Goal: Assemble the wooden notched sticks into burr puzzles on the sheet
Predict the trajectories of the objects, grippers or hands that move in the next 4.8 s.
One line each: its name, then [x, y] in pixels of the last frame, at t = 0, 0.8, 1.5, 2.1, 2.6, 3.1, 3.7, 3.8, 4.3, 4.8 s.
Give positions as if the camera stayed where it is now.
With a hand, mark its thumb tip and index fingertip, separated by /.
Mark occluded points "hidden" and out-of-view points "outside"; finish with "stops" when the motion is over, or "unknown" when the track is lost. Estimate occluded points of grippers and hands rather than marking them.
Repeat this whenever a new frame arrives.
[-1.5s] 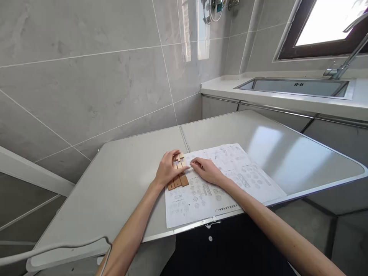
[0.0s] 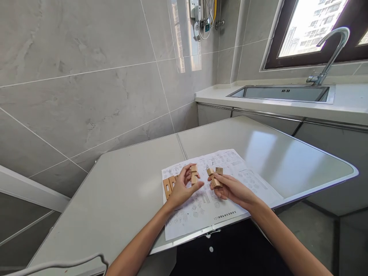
short notched wooden stick: [194, 174] [191, 180] [192, 183] [190, 182] [190, 181] [190, 182] [192, 183] stops
short pale notched wooden stick: [213, 179] [201, 178] [200, 180] [201, 181] [201, 180] [201, 180] [204, 183] [205, 183] [205, 183] hidden
short notched wooden stick: [219, 172] [214, 177] [209, 172] [201, 177] [202, 176] [202, 176] [204, 177] stops
left hand: [204, 183]/[197, 165] [207, 190]/[199, 172] [206, 190]/[200, 171] [207, 189]/[201, 171] [208, 192]/[202, 171] [208, 189]/[198, 174] [210, 196]/[203, 177] [210, 196]/[203, 178] [211, 195]/[204, 175] [210, 193]/[205, 176]
right hand: [214, 173]/[208, 180] [204, 176]/[211, 188] [213, 168]/[213, 180] [207, 179]/[204, 174] [208, 180]/[206, 177] [208, 179]/[206, 177] [211, 181]/[208, 179] [211, 181]/[208, 180] [211, 182]/[208, 180] [205, 182]/[199, 177]

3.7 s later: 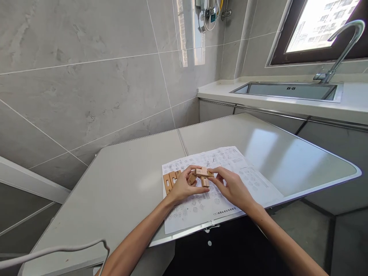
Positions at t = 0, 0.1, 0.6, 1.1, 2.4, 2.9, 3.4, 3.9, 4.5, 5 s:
short notched wooden stick: [192, 179] [192, 179] [192, 178] [194, 178] [194, 170] [198, 176] [204, 176] [213, 165] [236, 148] [235, 151]
short pale notched wooden stick: [205, 179] [205, 180] [206, 179] hidden [203, 174] [205, 180] [205, 178] [213, 167] [236, 150] [235, 152]
short notched wooden stick: [204, 173] [204, 174] [205, 173] [205, 175] [202, 171] [203, 175] [203, 176] [212, 166] [235, 149] [234, 152]
left hand: [210, 192]/[204, 173] [210, 192]/[204, 174] [211, 191]/[205, 171] [210, 189]/[205, 172] [208, 184]/[200, 164] [209, 189]/[205, 169] [210, 193]/[205, 168] [206, 183]/[199, 163] [193, 169]/[192, 165] [177, 168]/[177, 166]
right hand: [211, 177]/[209, 175] [212, 178]/[209, 176] [211, 178]/[209, 176] [206, 178]/[200, 173] [209, 171]/[211, 172] [208, 178]/[207, 177] [211, 175]/[210, 181] [218, 163]/[223, 175] [239, 146]/[246, 155] [239, 149]/[246, 157]

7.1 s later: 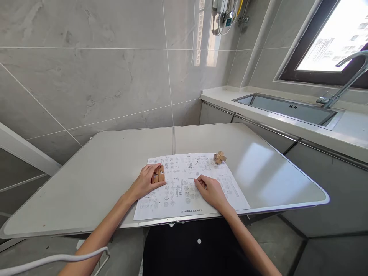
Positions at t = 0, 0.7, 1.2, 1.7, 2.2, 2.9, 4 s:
flat wooden piece with closed slot: [159, 183] [174, 187] [171, 186] [177, 184] [176, 189] [180, 193] [193, 199]
flat wooden piece with side notch: [155, 176] [180, 186] [181, 183] stops
flat wooden piece with side notch: [162, 174] [187, 186] [190, 186] [186, 201] [185, 206] [186, 203] [186, 197]
left hand: [165, 183]/[162, 165] [187, 202]/[183, 171] [178, 198]/[175, 172] [159, 176]/[183, 174] [164, 182]/[182, 181] [172, 198]/[183, 183] [201, 219]/[188, 181]
right hand: [195, 180]/[200, 189] [194, 183]/[196, 186] [190, 195]/[191, 189] [190, 219]/[186, 201] [191, 221]/[182, 209] [194, 210]/[187, 197] [197, 198]/[195, 200]

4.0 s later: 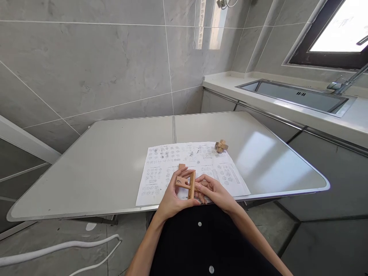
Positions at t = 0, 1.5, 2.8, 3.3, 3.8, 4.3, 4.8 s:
flat wooden piece with closed slot: [192, 185] [203, 174] hidden [202, 169] [201, 171] stops
flat wooden piece with side notch: [182, 168] [184, 170] [213, 167] [211, 171] [209, 174] stops
flat wooden piece with side notch: [185, 183] [196, 175] stops
left hand: [200, 204]/[188, 168] [184, 181]/[183, 159] [214, 180]/[205, 151] [213, 184]/[204, 154] [213, 187]/[203, 157] [210, 187]/[203, 159] [210, 189]/[203, 159]
right hand: [196, 185]/[195, 186] [208, 174]/[206, 175] stops

